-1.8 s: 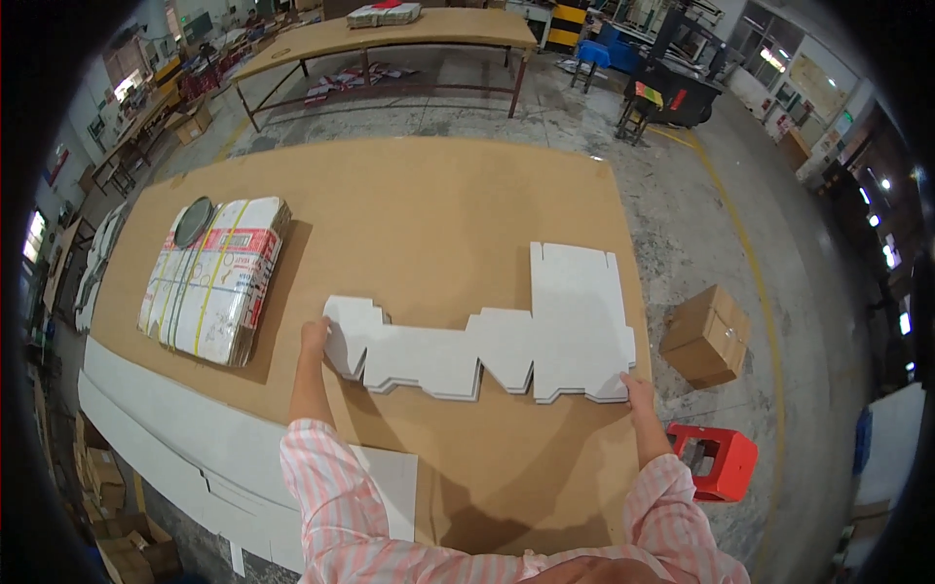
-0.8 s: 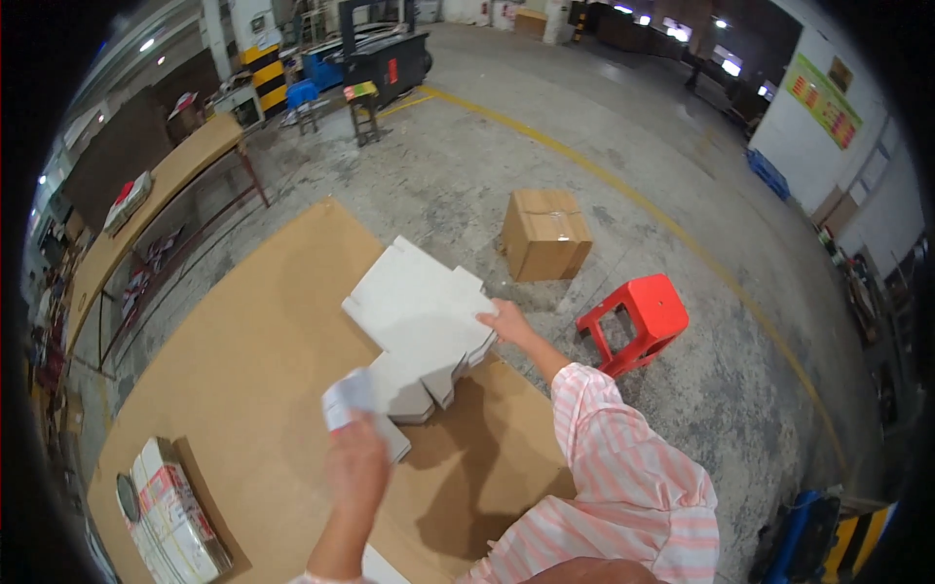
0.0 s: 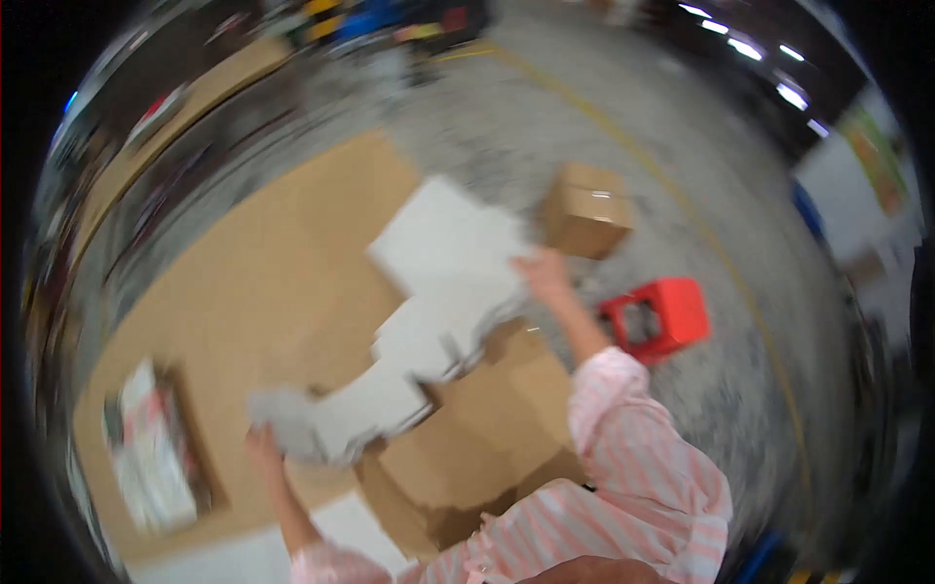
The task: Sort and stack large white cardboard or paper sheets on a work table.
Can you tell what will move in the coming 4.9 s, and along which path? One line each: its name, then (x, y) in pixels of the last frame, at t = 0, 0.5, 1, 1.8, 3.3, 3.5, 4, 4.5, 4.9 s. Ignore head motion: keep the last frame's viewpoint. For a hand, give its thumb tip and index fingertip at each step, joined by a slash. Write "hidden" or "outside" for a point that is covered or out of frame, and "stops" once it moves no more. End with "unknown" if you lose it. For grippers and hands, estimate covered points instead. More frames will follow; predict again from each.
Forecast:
stack of white die-cut cardboard sheets: (416, 333) (430, 331) (429, 328) (420, 389) (436, 376) (433, 384) (441, 393) (548, 554) outside
left hand: (268, 428)/(253, 427) (259, 404)/(241, 398) (397, 267)/(410, 277) (453, 373)/(429, 347) (380, 396)/(368, 377) (377, 415)/(354, 397) (393, 425)/(367, 408) outside outside
right hand: (512, 262)/(530, 269) (541, 311)/(541, 305) (502, 356)/(517, 328) (567, 342)/(574, 312) (598, 335)/(601, 324) (601, 332)/(597, 327) (615, 317)/(605, 315) (677, 433)/(662, 426) (597, 472)/(581, 464)

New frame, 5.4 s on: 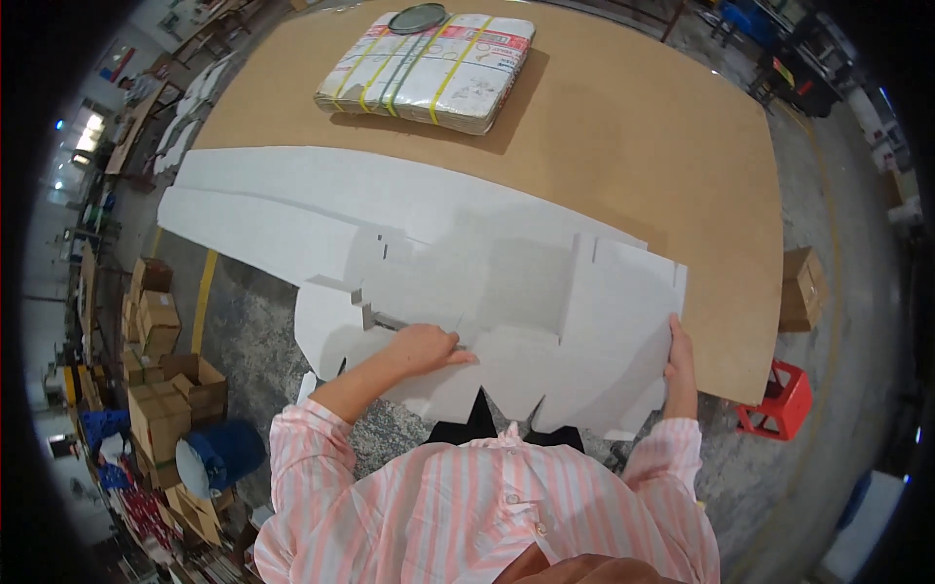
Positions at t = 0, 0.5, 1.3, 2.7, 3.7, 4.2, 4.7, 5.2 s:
stack of white die-cut cardboard sheets: (519, 368) (502, 317) (492, 303) (466, 309) (483, 313) (500, 315) (514, 323) (499, 315)
left hand: (471, 361)/(441, 354) (461, 301)/(439, 296) (474, 295)/(459, 285) (344, 261)/(354, 258) (332, 264)/(345, 252) (436, 284)/(433, 254) (443, 301)/(435, 262) (374, 271)/(372, 263)
right hand: (674, 315)/(659, 319) (651, 293)/(643, 301) (619, 244)/(631, 241) (500, 268)/(516, 250) (597, 315)/(626, 301) (613, 319)/(639, 305) (620, 322)/(646, 308) unknown

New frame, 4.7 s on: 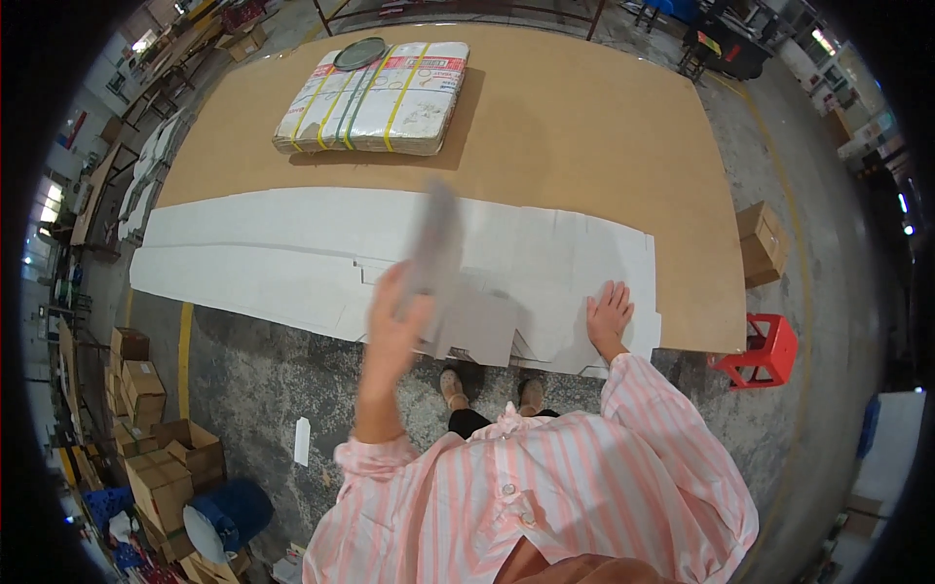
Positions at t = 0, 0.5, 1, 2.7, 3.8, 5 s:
stack of white die-cut cardboard sheets: (494, 318) (478, 315) (528, 311) (517, 310) (538, 327) (527, 313)
left hand: (426, 302)/(412, 270) (352, 295)/(348, 289) (576, 341)/(580, 313) (444, 334)/(438, 319) (500, 326)/(484, 301) (429, 320)/(424, 306)

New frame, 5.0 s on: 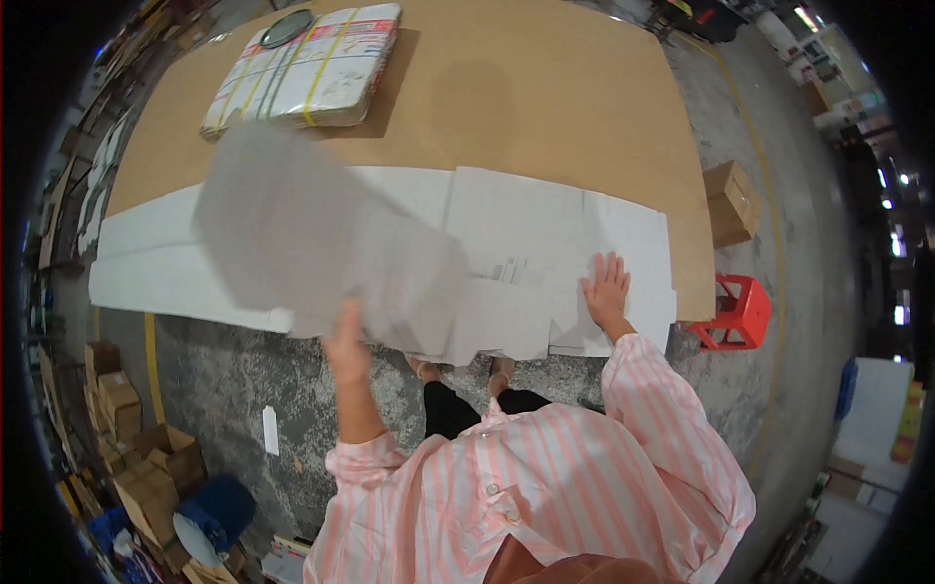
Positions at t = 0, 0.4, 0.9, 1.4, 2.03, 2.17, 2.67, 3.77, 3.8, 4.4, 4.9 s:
stack of white die-cut cardboard sheets: (467, 288) (469, 296) (473, 294) (436, 289) (420, 285) (416, 277) (362, 276) (346, 285) (347, 286) (351, 290) (351, 281)
white die-cut cardboard sheet: hidden hidden hidden hidden hidden hidden hidden hidden hidden (299, 280) (328, 272)
left hand: (352, 305)/(349, 289) (320, 302)/(311, 298) (309, 314)/(308, 309) (317, 313)/(309, 308) (318, 311)/(325, 303) (305, 309)/(315, 295) (276, 292)/(292, 286) (287, 293)/(293, 285) (287, 292)/(293, 286) (312, 313)/(302, 303) (317, 317)/(296, 301)
right hand: (586, 282)/(603, 257) (619, 232)/(632, 219) (640, 217)/(644, 219) (581, 261)/(596, 240) (566, 283)/(584, 263) (573, 281)/(590, 262) (412, 234)/(412, 216) (296, 239)/(283, 233) (296, 238)/(284, 234) (288, 250)/(276, 241) (286, 215)/(294, 204)

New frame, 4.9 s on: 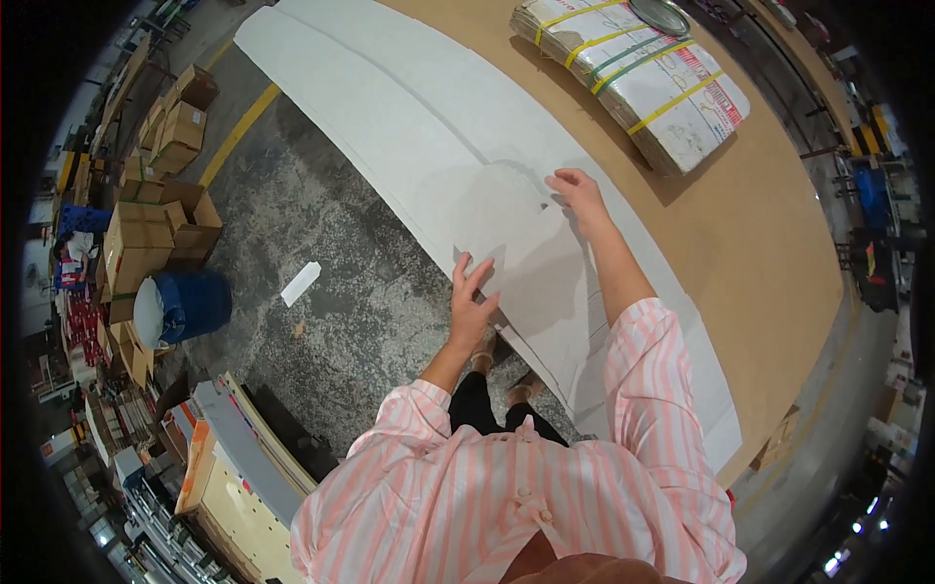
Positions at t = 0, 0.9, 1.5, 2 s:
stack of white die-cut cardboard sheets: (555, 299) (568, 331) (598, 359) (601, 366)
white die-cut cardboard sheet: (533, 263) (556, 274) (641, 301) (740, 276)
left hand: (496, 297)/(491, 264) (502, 309)/(512, 293) (526, 331)/(524, 318) (510, 319)/(507, 307)
right hand: (547, 180)/(554, 172) (547, 212)/(541, 197) (580, 189)/(578, 170) (883, 235)/(884, 241)

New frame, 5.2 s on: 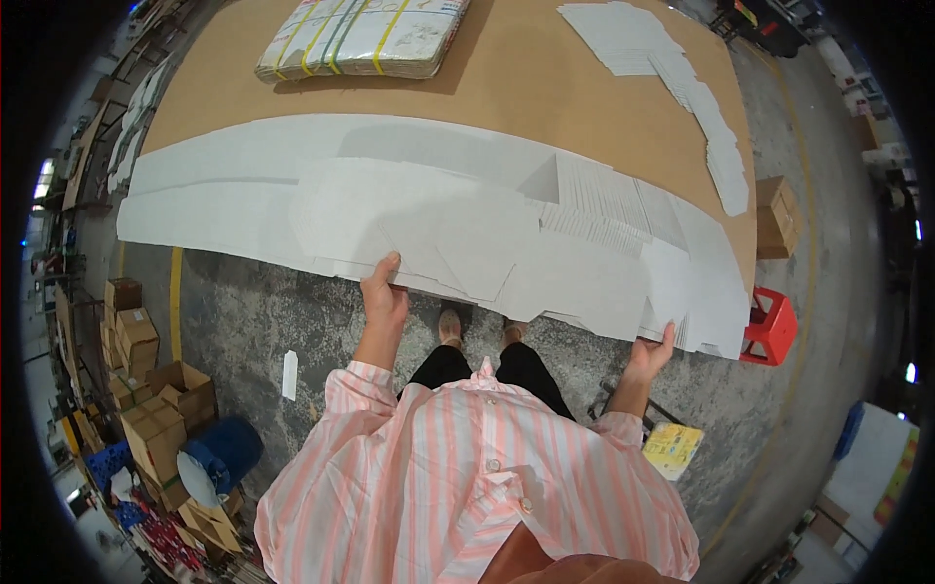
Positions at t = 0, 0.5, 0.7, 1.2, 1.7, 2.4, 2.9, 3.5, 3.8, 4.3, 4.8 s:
stack of white die-cut cardboard sheets: (497, 248) (468, 244) (467, 246) (474, 248) (470, 249) (467, 247) (466, 249) (472, 247) stops
left hand: (396, 257)/(386, 243) (367, 262)/(360, 252) (372, 261)/(365, 253) (377, 261)/(370, 254) (371, 259)/(370, 255) (371, 258)/(370, 255) (360, 253)/(369, 252) (371, 254)/(361, 251) (368, 255)/(363, 254) (361, 250)/(365, 250) (370, 253)/(367, 253)
right hand: (672, 324)/(667, 313) (618, 314)/(614, 305) (614, 315)/(610, 308) (616, 315)/(612, 309) (614, 321)/(610, 322) (587, 252)/(610, 240) (592, 254)/(615, 243) (598, 255)/(621, 244) stops

